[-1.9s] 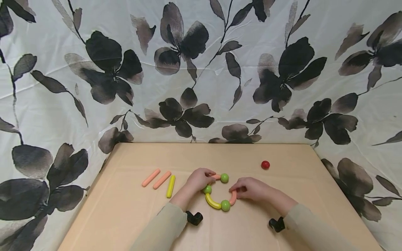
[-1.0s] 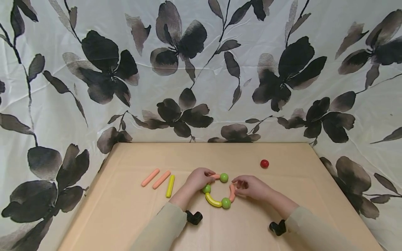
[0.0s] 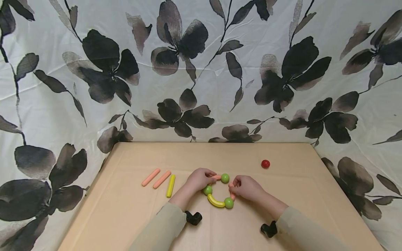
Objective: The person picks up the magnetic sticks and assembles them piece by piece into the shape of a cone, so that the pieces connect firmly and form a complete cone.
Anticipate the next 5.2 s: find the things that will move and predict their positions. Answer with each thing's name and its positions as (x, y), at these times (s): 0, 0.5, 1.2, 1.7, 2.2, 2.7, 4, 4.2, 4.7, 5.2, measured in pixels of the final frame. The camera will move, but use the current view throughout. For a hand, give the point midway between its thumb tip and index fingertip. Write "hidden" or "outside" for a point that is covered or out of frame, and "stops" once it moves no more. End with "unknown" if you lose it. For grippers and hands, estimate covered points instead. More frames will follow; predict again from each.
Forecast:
straight yellow magnetic stick: (171, 186) (171, 186) (171, 186) (171, 186) (171, 186) (171, 185) (179, 174) (184, 173) (203, 170) (218, 169)
left hand: (216, 179) (216, 179) (213, 181) (208, 179) (181, 175) (170, 181) (178, 175) (183, 174) (203, 170) (217, 169)
right hand: (231, 190) (230, 189) (226, 182) (227, 181) (230, 183) stops

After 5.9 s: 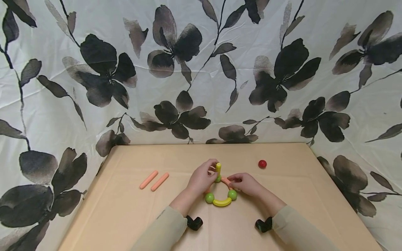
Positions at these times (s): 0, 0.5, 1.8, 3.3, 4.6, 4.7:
straight pink magnetic stick: (160, 182) (160, 182) hidden (168, 178) (207, 183) (208, 184)
left hand: (218, 169) (217, 166) (165, 173) (170, 175) (208, 181) (209, 183)

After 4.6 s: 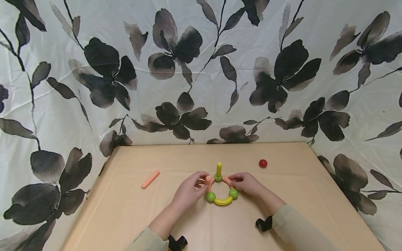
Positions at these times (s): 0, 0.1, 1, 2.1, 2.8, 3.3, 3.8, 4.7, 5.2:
straight pink magnetic stick: (207, 183) (209, 184) (212, 188) (211, 189) (206, 179) (207, 172) stops
left hand: (208, 181) (210, 183) (209, 187) (209, 200) (203, 188) (201, 179) (197, 178) (156, 171) (153, 174)
right hand: (228, 183) (228, 183) (228, 183) (228, 185) (226, 191) (223, 194) (223, 193) stops

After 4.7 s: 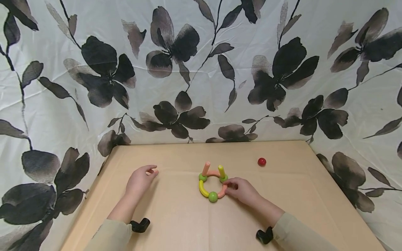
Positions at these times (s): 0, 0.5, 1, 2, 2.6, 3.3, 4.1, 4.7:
straight pink magnetic stick: (151, 177) (152, 175) (152, 175) (169, 178) (182, 180) (211, 179) (216, 181) (216, 180)
left hand: (155, 170) (152, 173) (152, 175) (172, 174) (183, 178) (212, 178) (216, 177) (202, 181)

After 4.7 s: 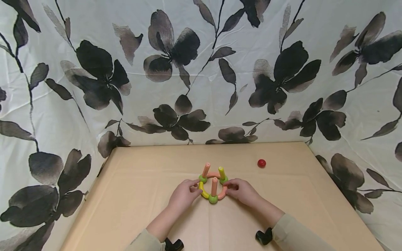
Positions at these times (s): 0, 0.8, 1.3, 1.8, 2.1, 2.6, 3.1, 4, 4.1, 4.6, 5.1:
red magnetic ball: (261, 164) (261, 164) (261, 164) (261, 164) (261, 164) (261, 163) (260, 162) (235, 163) (230, 164) (220, 166) (220, 167)
right hand: (222, 190) (225, 188) (239, 176) (263, 160) (263, 161) (260, 163) (258, 162) (233, 164) (228, 165) (219, 168) (219, 168)

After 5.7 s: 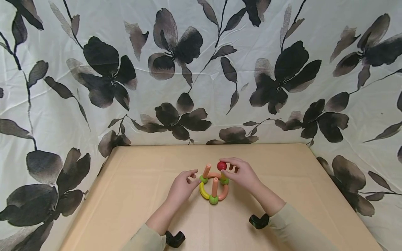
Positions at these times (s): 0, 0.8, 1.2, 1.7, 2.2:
left hand: (198, 177) (210, 171) (211, 172) (209, 172) (213, 185)

